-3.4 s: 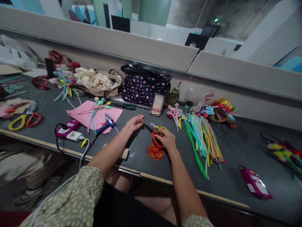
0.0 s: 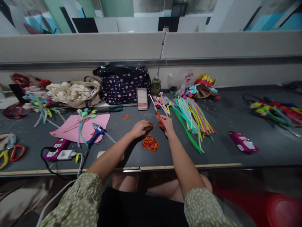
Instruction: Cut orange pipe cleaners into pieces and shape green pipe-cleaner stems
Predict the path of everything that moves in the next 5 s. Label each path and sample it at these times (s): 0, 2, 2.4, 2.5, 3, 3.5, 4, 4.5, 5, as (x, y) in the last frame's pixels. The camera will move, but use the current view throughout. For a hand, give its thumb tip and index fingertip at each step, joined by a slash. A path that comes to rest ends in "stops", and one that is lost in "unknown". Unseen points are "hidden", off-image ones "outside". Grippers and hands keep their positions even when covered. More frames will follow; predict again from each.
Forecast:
scissors with red and yellow handles: hidden hidden (157, 116) (156, 116) (153, 119) (148, 121) (146, 123) stops
small orange pipe-cleaner piece: hidden (139, 117) (137, 117) (136, 117) (133, 115) (130, 114) stops
left hand: (150, 128)/(154, 128) (139, 119)/(141, 119) (136, 118)/(139, 119) (136, 118)/(138, 119) (134, 115)/(133, 115) (132, 114)/(131, 113) stops

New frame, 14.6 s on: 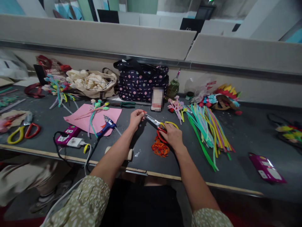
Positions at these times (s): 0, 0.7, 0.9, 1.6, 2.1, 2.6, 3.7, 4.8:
scissors with red and yellow handles: (160, 126) (161, 125) (164, 125) (179, 121) (177, 124) (177, 124) (175, 122) (159, 126)
small orange pipe-cleaner piece: hidden hidden hidden hidden (158, 136) (158, 136) hidden (145, 112)
left hand: (146, 113)/(145, 113) (140, 113)/(139, 112) (141, 113)/(139, 112) (157, 126)/(157, 124) (158, 136)/(159, 135) (159, 136)/(161, 136) (156, 126)/(158, 128) (145, 112)/(144, 110)
right hand: (160, 131)/(163, 124) (161, 129)/(165, 124) (163, 126)/(168, 123) (175, 120)/(177, 119) (173, 121)/(173, 122) (173, 120)/(173, 123) (172, 121)/(171, 119) (160, 131)/(163, 122)

